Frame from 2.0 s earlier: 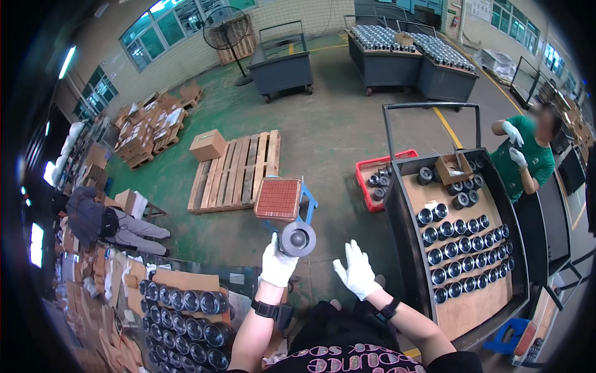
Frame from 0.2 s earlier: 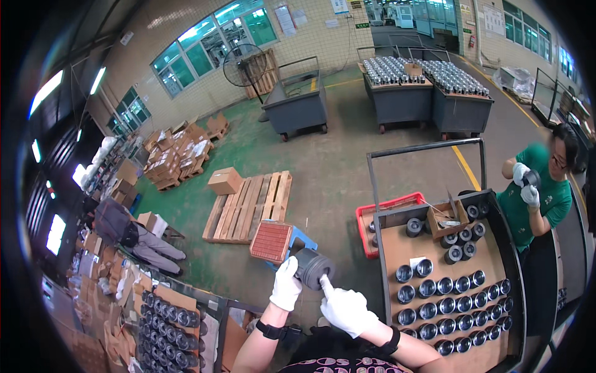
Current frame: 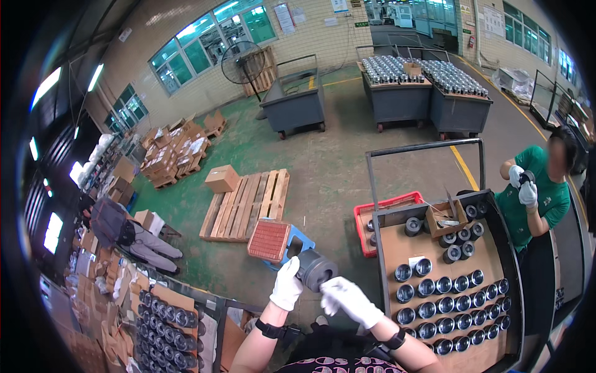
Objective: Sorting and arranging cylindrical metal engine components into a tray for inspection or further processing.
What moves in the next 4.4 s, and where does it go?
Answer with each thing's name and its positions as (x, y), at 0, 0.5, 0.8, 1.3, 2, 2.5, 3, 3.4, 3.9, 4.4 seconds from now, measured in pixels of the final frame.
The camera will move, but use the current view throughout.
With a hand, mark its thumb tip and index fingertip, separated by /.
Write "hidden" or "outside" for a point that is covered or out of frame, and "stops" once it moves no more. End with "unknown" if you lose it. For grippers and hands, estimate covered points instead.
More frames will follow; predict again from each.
dark metal piston: (316, 270) (328, 264) (349, 273) (352, 275) (301, 271) (312, 259) (331, 237) (355, 225) (332, 261) (323, 265)
thin metal hand tool: hidden hidden hidden hidden hidden hidden (442, 234) (407, 230) (350, 270) (359, 278)
left hand: (293, 257)/(308, 256) (307, 247)/(328, 247) (334, 258)/(348, 257) (337, 266)/(344, 259) (305, 246)/(315, 250) (322, 253)/(317, 254) (331, 216)/(329, 224) (343, 199)/(347, 213) (324, 222)/(327, 247) (318, 228)/(319, 252)
right hand: (327, 289)/(324, 291) (335, 285)/(312, 291) (346, 286)/(328, 283) (351, 293)/(333, 286) (449, 249)/(446, 249) (453, 231)/(453, 232) (448, 232)/(448, 234) (406, 236)/(405, 239) (365, 274)/(360, 265) (371, 284)/(368, 280)

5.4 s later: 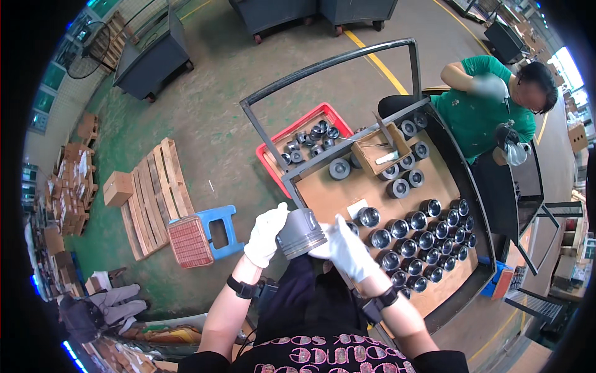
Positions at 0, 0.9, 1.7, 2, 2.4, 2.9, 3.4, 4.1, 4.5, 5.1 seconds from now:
dark metal piston: (300, 233) (332, 297) (315, 314) (306, 314) (346, 336) (340, 297) (404, 220) (390, 206) stops
dark metal piston: (399, 188) (399, 188) (399, 188) (399, 188) (399, 188) (399, 188) (399, 188) (399, 188) (405, 189) (368, 295)
left hand: (279, 213)/(288, 213) (305, 333)/(305, 303) (291, 326)/(296, 311) (299, 339)/(280, 309) (352, 354)/(335, 350) (343, 308)/(339, 284) (306, 243)/(302, 225) (298, 238)/(297, 226) (295, 233)/(295, 223) (348, 264)/(342, 255)
right hand: (342, 213)/(316, 222) (340, 315)/(350, 290) (303, 348)/(346, 332) (314, 347)/(323, 307) (361, 307)/(325, 301) (350, 289)/(341, 278) (405, 224)/(405, 218) (392, 211)/(394, 215) (407, 199)/(404, 204) (372, 286)/(375, 265)

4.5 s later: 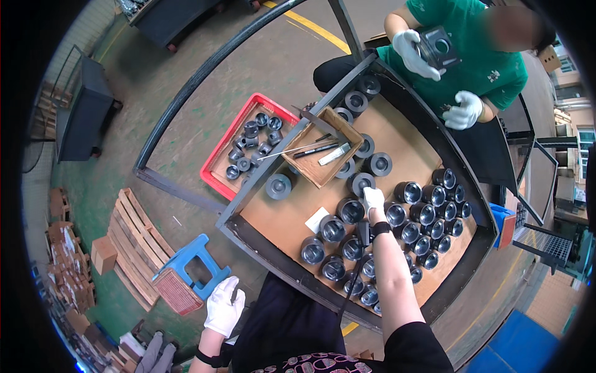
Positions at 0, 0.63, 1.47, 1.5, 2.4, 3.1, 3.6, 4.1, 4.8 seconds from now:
dark metal piston: (363, 185) (325, 368) outside outside outside outside outside outside (374, 192)
left hand: (244, 292)/(240, 280) (299, 330)/(293, 317) outside outside outside outside outside (317, 371)/outside (261, 300)/(250, 284)
right hand: (371, 188)/(370, 193) (338, 337)/(334, 318) outside outside outside outside outside (306, 351)/(292, 340) (376, 196)/(375, 194)

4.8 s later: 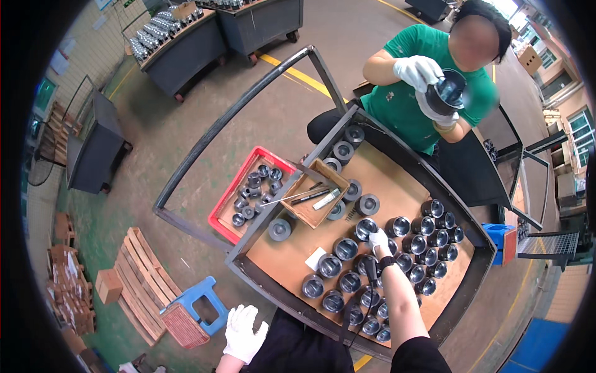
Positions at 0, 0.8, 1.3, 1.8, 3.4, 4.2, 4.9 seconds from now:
dark metal piston: (368, 204) (378, 212) (305, 358) outside outside outside outside
left hand: (265, 327)/(255, 312) (260, 334)/(250, 323) (277, 345)/(279, 338) outside outside outside outside
right hand: (370, 233)/(369, 231) (382, 216)/(381, 218) (319, 355)/(313, 340) outside outside outside (313, 372)/(302, 360)

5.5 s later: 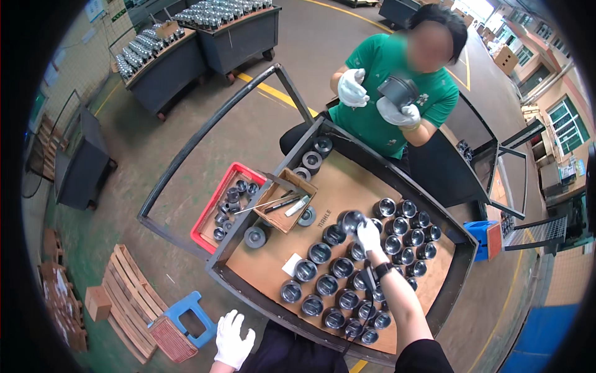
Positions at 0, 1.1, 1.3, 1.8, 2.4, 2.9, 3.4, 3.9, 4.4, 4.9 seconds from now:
dark metal piston: (255, 237) (255, 237) (255, 237) (255, 237) (255, 237) (258, 240) (279, 267) (278, 336) outside outside
small cardboard box of tools: (284, 200) (287, 208) (276, 229) (240, 265) (206, 257) (212, 259) stops
left hand: (251, 333)/(241, 318) (250, 326)/(245, 316) (249, 325)/(244, 316) (253, 327)/(248, 319) (209, 284)/(201, 287) (210, 284)/(199, 284) (211, 302)/(195, 305) (246, 334)/(244, 323) outside outside
right hand: (360, 223)/(361, 217) (305, 220)/(308, 225) (297, 238)/(301, 243) (266, 278)/(272, 275) (223, 273)/(233, 258) (257, 243)/(259, 244) (282, 274)/(283, 267) (291, 345)/(281, 322) outside outside

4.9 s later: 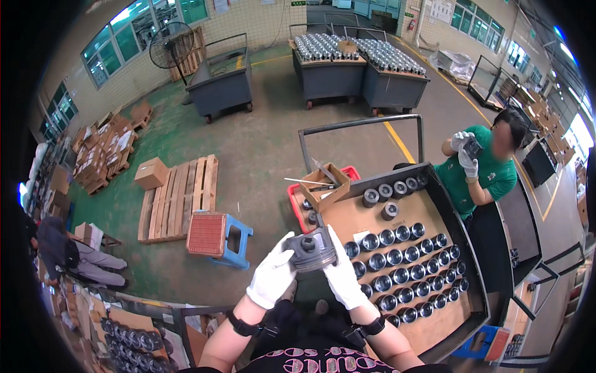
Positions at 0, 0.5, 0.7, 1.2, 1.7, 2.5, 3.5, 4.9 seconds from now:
dark metal piston: (312, 250) (317, 262) (320, 261) (313, 262) (307, 262) (305, 261) (312, 260) (304, 264)
left hand: (288, 251)/(295, 235) (309, 267)/(305, 246) (316, 264)/(298, 247) (299, 263)/(301, 248) (292, 266)/(286, 247) (299, 261)/(293, 248) (295, 249)/(308, 247) (283, 256)/(293, 252)
right hand: (318, 261)/(325, 233) (326, 269)/(332, 241) (330, 265)/(329, 244) (326, 272)/(335, 241) (313, 272)/(332, 242) (334, 258)/(330, 243) (330, 271)/(341, 245) (314, 275)/(317, 253)

